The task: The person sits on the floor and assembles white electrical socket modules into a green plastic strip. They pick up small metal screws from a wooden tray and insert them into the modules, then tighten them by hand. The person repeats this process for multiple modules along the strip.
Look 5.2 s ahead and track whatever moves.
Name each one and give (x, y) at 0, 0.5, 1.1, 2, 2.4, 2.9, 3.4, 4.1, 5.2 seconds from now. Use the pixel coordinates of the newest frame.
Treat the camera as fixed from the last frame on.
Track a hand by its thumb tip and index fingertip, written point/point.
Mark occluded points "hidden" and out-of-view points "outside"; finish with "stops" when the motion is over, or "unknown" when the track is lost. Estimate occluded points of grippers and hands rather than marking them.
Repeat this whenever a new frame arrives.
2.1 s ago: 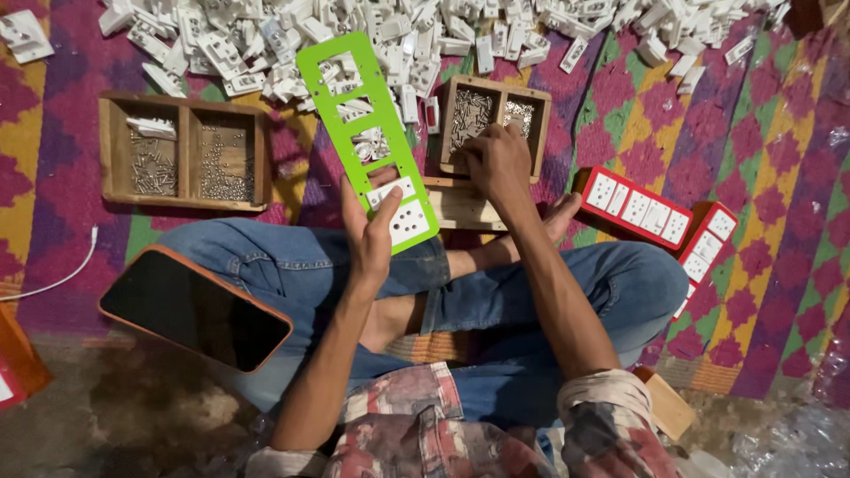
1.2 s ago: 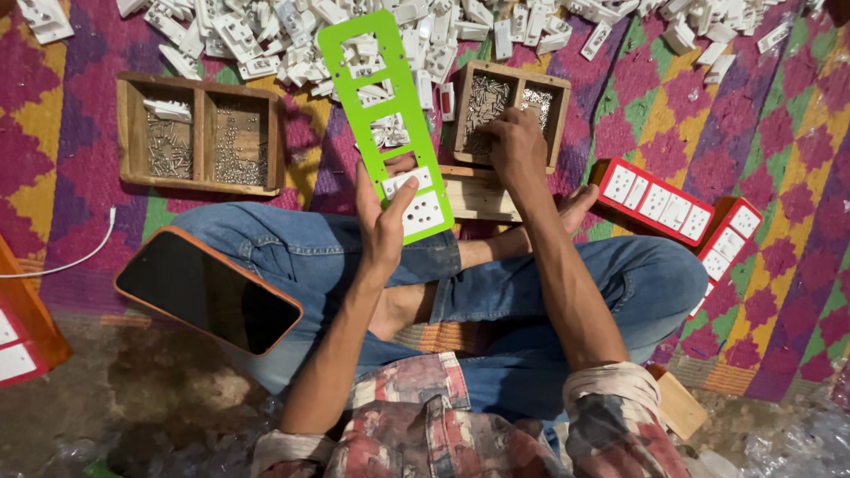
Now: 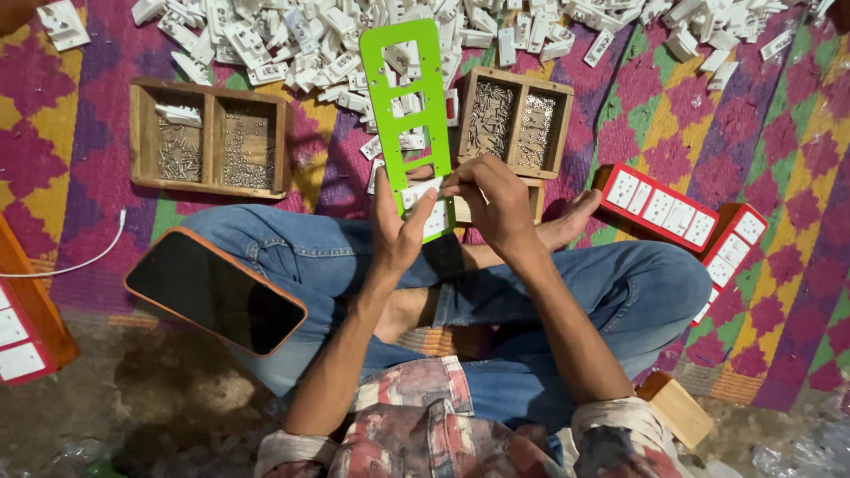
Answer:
green plastic strip: (409, 130) (410, 133) (411, 138) (426, 170) (408, 171) (404, 173) (401, 176) (414, 173) (419, 159)
left hand: (430, 190)/(415, 168) (430, 194)/(417, 170) (429, 197)/(414, 175) (430, 222)/(421, 198) (421, 217)/(405, 186) (418, 220)/(399, 186) (417, 222)/(404, 198) (427, 225)/(413, 195) (420, 216)/(407, 187)
right hand: (456, 179)/(459, 179) (445, 193)/(452, 190) (442, 195)/(454, 170) (438, 220)/(447, 197) (440, 212)/(433, 200) (438, 212)/(433, 204) (436, 215)/(445, 192) (444, 217)/(455, 198) (449, 211)/(453, 200)

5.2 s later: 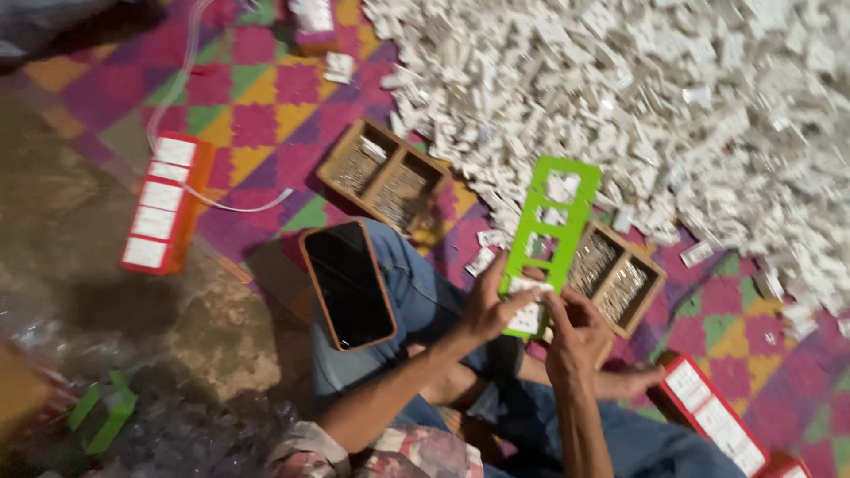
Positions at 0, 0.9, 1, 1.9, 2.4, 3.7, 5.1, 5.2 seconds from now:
green plastic strip: (547, 246) (540, 213) (540, 208) (521, 216) (531, 219) (554, 254) (562, 229) (571, 216)
red extension board: (786, 469) (786, 469) (786, 469) (813, 457) (846, 413) hidden (315, 192) (315, 192)
left hand: (536, 291)/(533, 263) (541, 283)/(527, 235) (539, 282)/(519, 229) (524, 253)/(509, 233) (534, 258)/(522, 237) (568, 285)/(551, 258) (579, 258)/(554, 235) (579, 259)/(569, 239)
right hand: (551, 299)/(556, 292) (557, 286)/(562, 278) (559, 287)/(560, 281) (751, 453)/outside (794, 450)/outside (571, 264)/(574, 230) (526, 172)/(530, 142) (620, 195)/(639, 177)

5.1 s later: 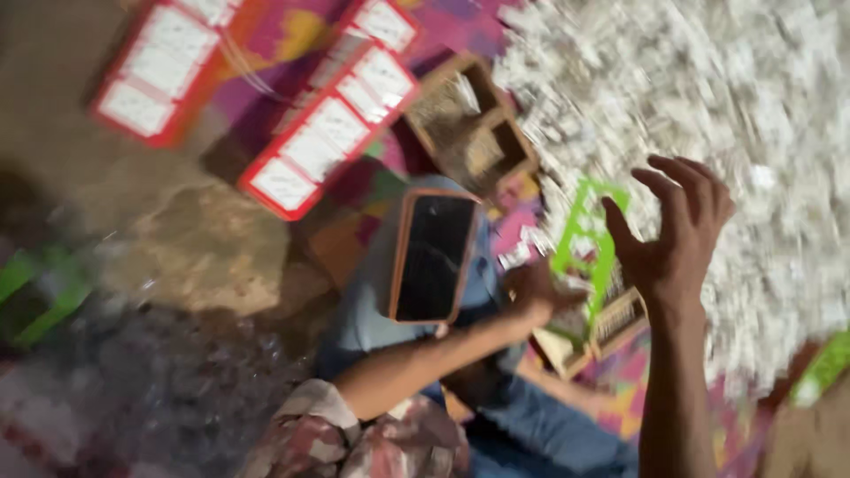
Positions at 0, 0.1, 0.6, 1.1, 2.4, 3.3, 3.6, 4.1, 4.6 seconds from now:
green plastic strip: (584, 259) (601, 252) (643, 267) (653, 345) (629, 281) (626, 291) (619, 293) (627, 298) (626, 304)
small metal nut: hidden hidden hidden hidden hidden hidden (664, 317) (660, 293) (666, 298)
left hand: (590, 295)/(571, 260) (592, 297)/(586, 271) (640, 307)/(633, 262) (631, 385)/(690, 366) (629, 246)/(651, 275) (630, 251)/(652, 280) (626, 258)/(646, 283) (633, 267)/(649, 292) (637, 271)/(647, 303)
right hand: (613, 205)/(642, 180) (684, 266)/(716, 259) (619, 347)/(616, 326) (705, 405)/(687, 386) (677, 305)/(683, 302) (691, 303)/(702, 308) (671, 314)/(676, 320) (658, 300)/(665, 296) (659, 305)/(679, 300)

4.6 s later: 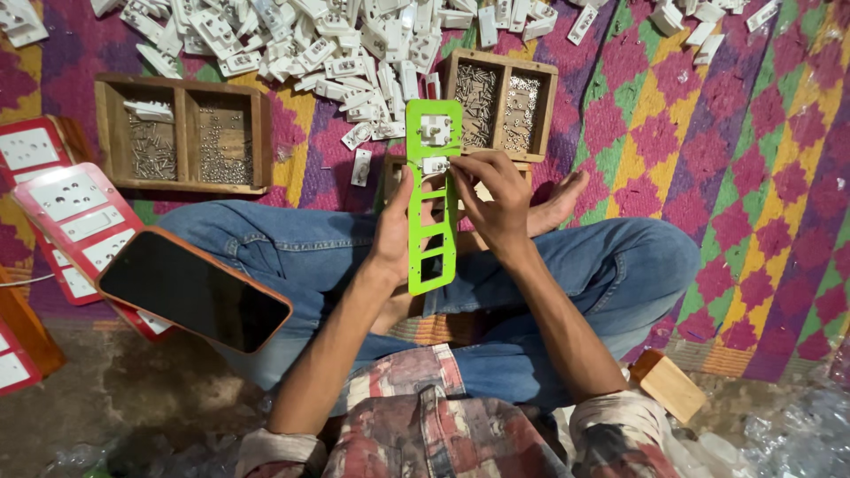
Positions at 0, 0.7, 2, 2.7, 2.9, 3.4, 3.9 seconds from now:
left hand: (403, 167)/(454, 172) (399, 169)/(451, 161) (385, 167)/(445, 158) (380, 165)/(440, 155) (384, 167)/(442, 159) stops
right hand: (455, 170)/(457, 155) (458, 168)/(461, 154) (437, 201)/(456, 183) (436, 201)/(448, 168) (437, 201)/(447, 159) stops

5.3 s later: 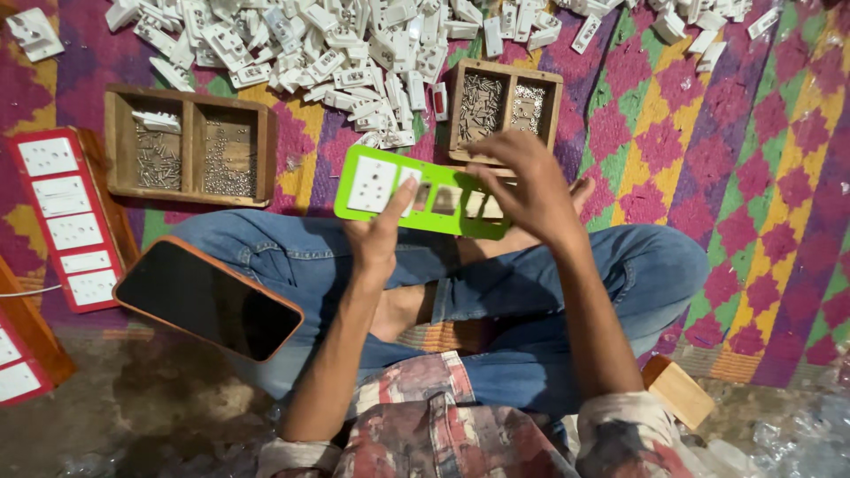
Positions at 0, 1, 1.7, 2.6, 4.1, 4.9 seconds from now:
green plastic strip: (425, 194) (388, 182) (424, 192) (436, 189) stops
white switch module: hidden (404, 58) (432, 196) (436, 181) (427, 183) (428, 183)
left hand: (410, 186)/(396, 171) (366, 177)/(348, 161) (400, 181)/(392, 163) (430, 191)/(411, 157) (427, 188)/(413, 165) (430, 192)/(416, 165)
right hand: (474, 172)/(471, 148) (395, 85)/(411, 45) (477, 200)/(435, 171) (439, 212)/(450, 161) (495, 120)/(502, 116) (500, 108)/(494, 97)

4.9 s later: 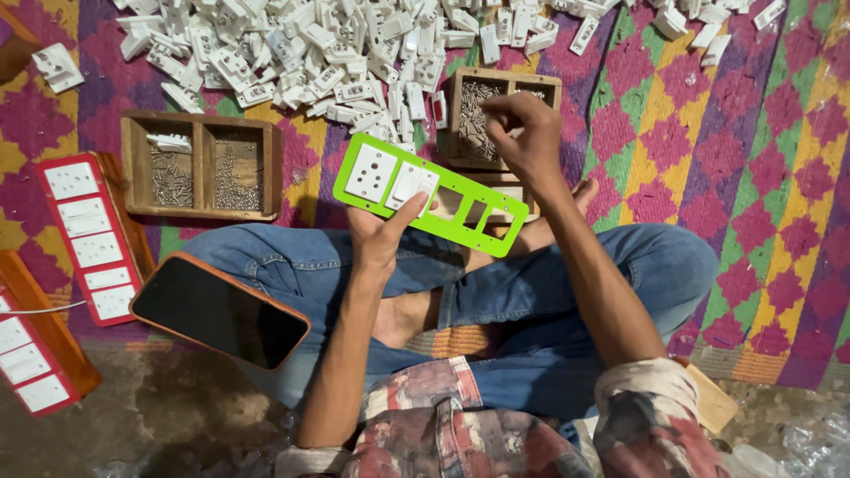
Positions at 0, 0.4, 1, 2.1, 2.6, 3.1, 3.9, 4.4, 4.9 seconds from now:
green plastic strip: (430, 195) (429, 193) (433, 199) (456, 201) (476, 227) (376, 125) (367, 137) (391, 149) (403, 153)
white switch module: (421, 190) (427, 189) (441, 202) (440, 195) (455, 228) (428, 207) (385, 173) (402, 182) (412, 187)
small metal screw: (483, 109) (439, 189) hidden hidden hidden hidden hidden hidden hidden
left hand: (423, 198)/(409, 172) (429, 199)/(419, 180) (441, 212)/(431, 191) (455, 239)/(441, 177) (465, 264)/(452, 207) (385, 197)/(377, 178) (342, 174)/(396, 161) (362, 178)/(409, 166) (372, 183)/(411, 176)
right hand: (492, 116)/(485, 104) (448, 185)/(451, 176) (446, 195)/(460, 175) (484, 175)/(488, 173) (496, 200)/(498, 197) (538, 121)/(541, 112) (516, 114)/(523, 111) (447, 194)/(455, 188) (432, 192)/(433, 179)

